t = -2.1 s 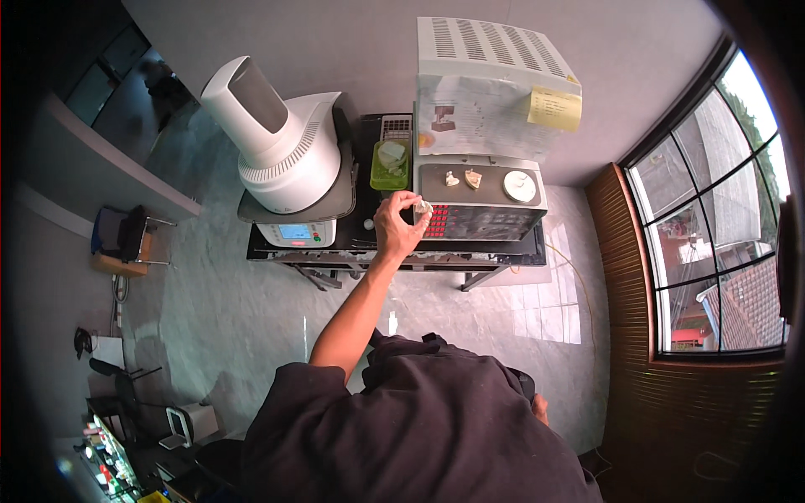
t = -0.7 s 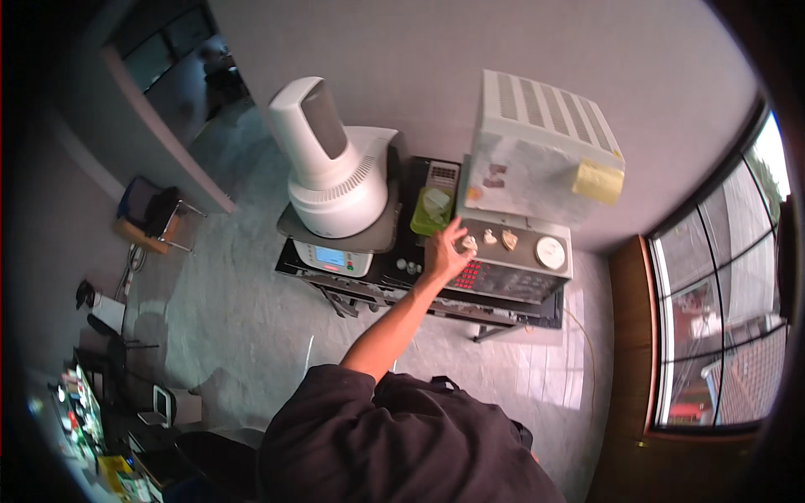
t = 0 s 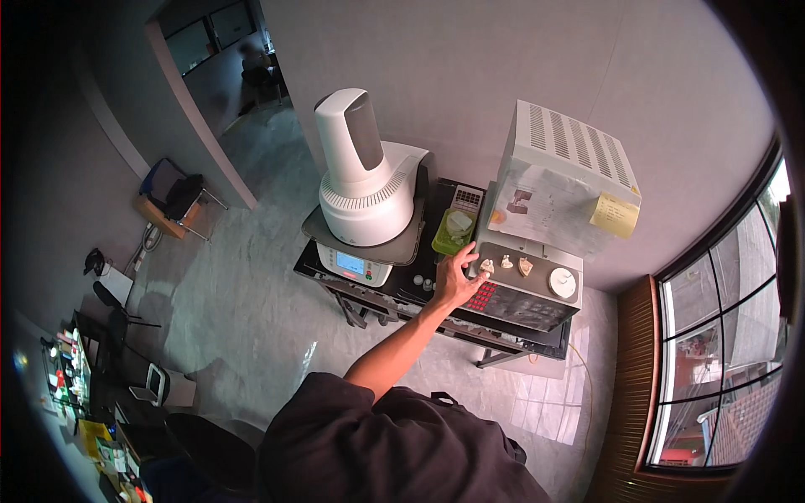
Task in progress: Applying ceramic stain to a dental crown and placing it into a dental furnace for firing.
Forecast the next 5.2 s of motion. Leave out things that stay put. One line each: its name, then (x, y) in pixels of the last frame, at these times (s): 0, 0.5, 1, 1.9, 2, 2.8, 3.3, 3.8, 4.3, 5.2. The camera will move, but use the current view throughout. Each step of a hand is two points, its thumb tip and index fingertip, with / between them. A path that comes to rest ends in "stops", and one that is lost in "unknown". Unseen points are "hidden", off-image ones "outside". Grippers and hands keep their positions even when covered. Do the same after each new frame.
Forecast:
left hand: (485, 277)/(473, 242) (483, 276)/(468, 247) (458, 282)/(448, 260) (374, 387)/(367, 382) (374, 387)/(367, 382) (384, 374)/(381, 375) (384, 381)/(379, 382) (387, 383)/(381, 383) (388, 386)/(384, 386) (384, 366)/(400, 360)
right hand: (482, 283)/(472, 252) (512, 460)/(512, 459) (493, 467)/(496, 465) (491, 451)/(491, 451) (490, 452)/(490, 452) (485, 453)/(487, 454) stops

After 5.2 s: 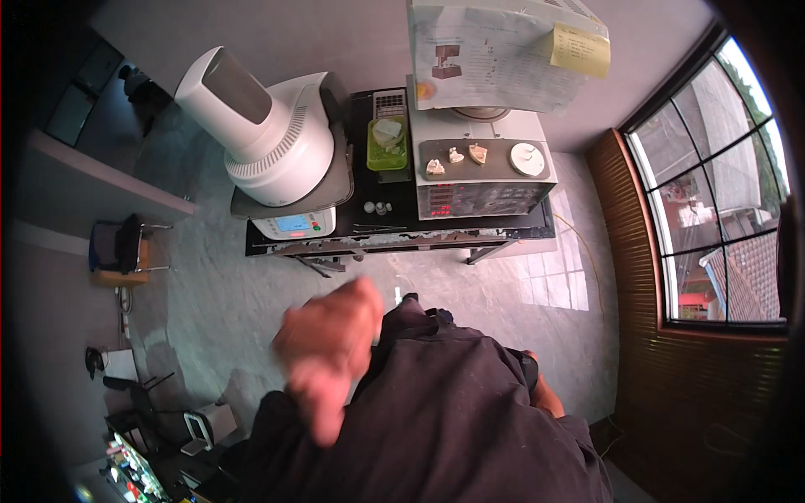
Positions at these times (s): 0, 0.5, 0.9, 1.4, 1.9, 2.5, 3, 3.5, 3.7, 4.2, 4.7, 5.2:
left hand: (338, 377)/(359, 352) (177, 473)/outside (144, 417)/(97, 431) (370, 282)/(366, 283) (339, 324)/(340, 327) (343, 310)/(344, 311) (344, 308)/(344, 310) (344, 314)/(344, 315) (344, 310)/(346, 311) (344, 312)/(344, 313) (342, 311)/(342, 312) (335, 307)/(335, 308)
right hand: (510, 352)/(510, 353) (500, 351)/(500, 353) (496, 338)/(497, 340) (492, 334)/(493, 335) (484, 332)/(485, 334) (483, 335)/(485, 337) (482, 329)/(484, 330) (482, 332)/(484, 333) (482, 331)/(483, 332) (482, 331)/(484, 333) (505, 287)/(504, 291) (457, 182)/(459, 177)

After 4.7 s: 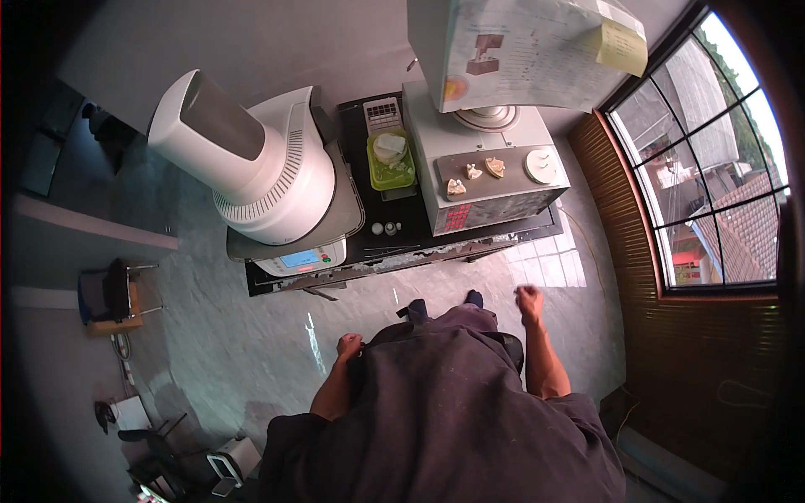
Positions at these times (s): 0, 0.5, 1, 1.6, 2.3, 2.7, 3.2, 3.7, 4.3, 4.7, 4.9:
small white firing tray with dental crown: (455, 187) (455, 187) (455, 187) (451, 186) (452, 185) (457, 185) (465, 175) (494, 103) hidden hidden hidden
left hand: (357, 334)/(357, 334) (349, 331)/(348, 331) (350, 339)/(349, 339) (350, 336)/(349, 337) (352, 334)/(352, 336) (352, 337)/(352, 338) (351, 338)/(351, 339) (341, 342)/(342, 342) stops
right hand: (518, 286)/(516, 290) (475, 198)/(478, 193) (460, 193)/(460, 187) (459, 192)/(460, 187) (457, 193)/(459, 189) (460, 195)/(462, 190) (468, 185)/(471, 180) (492, 106)/(501, 105) (489, 97)/(496, 94) (491, 95)/(496, 88) (491, 96)/(495, 86)

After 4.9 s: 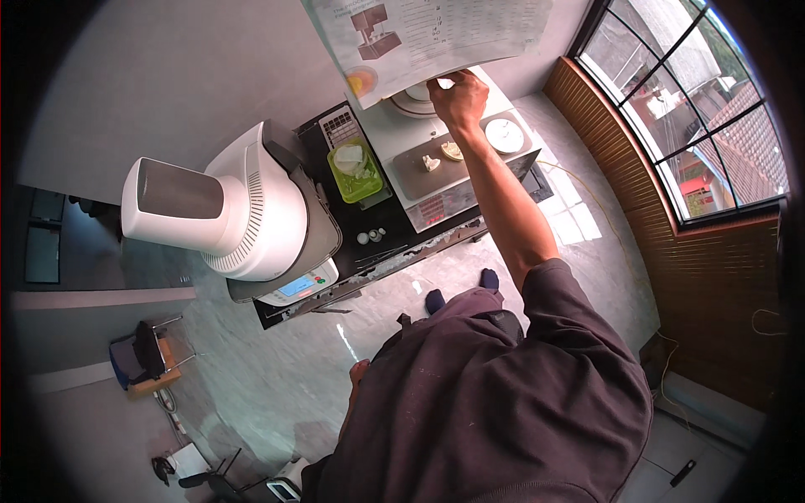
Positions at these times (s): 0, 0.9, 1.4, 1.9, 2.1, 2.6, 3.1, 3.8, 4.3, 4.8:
left hand: (365, 355)/(368, 354) (366, 356)/(369, 362) (363, 356)/(366, 361) (356, 357)/(359, 361) (352, 356)/(355, 359) (345, 347)/(347, 347) (368, 378)/(370, 378) (395, 405)/(398, 404) (326, 420)/(328, 417) (336, 439)/(338, 439)
right hand: (429, 78)/(431, 67) (426, 72)/(429, 62) (426, 69)/(434, 57) (459, 91)/(464, 85) (522, 148)/(524, 144) (490, 197)/(496, 181) (467, 209)/(474, 187) (430, 292)/(425, 293) (320, 338)/(319, 338) (231, 361)/(233, 360)

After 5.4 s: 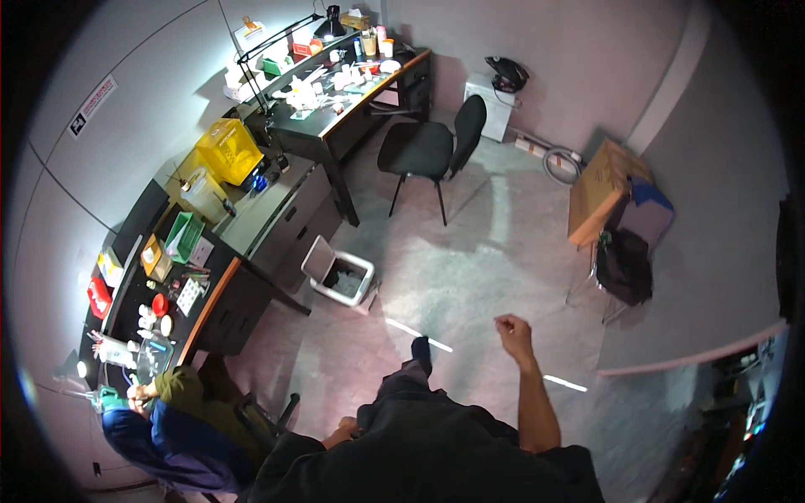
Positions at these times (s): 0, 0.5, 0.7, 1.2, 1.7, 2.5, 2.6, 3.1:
left hand: (357, 418)/(356, 422) (374, 234)/(375, 236) (386, 207)/(386, 208) (309, 117)/(308, 120) (283, 70)/(282, 72) (276, 76)/(276, 75) stops
right hand: (498, 323)/(496, 320) (508, 236)/(505, 238) (480, 179)/(478, 180) (400, 116)/(398, 117) (413, 136)/(412, 136) stops

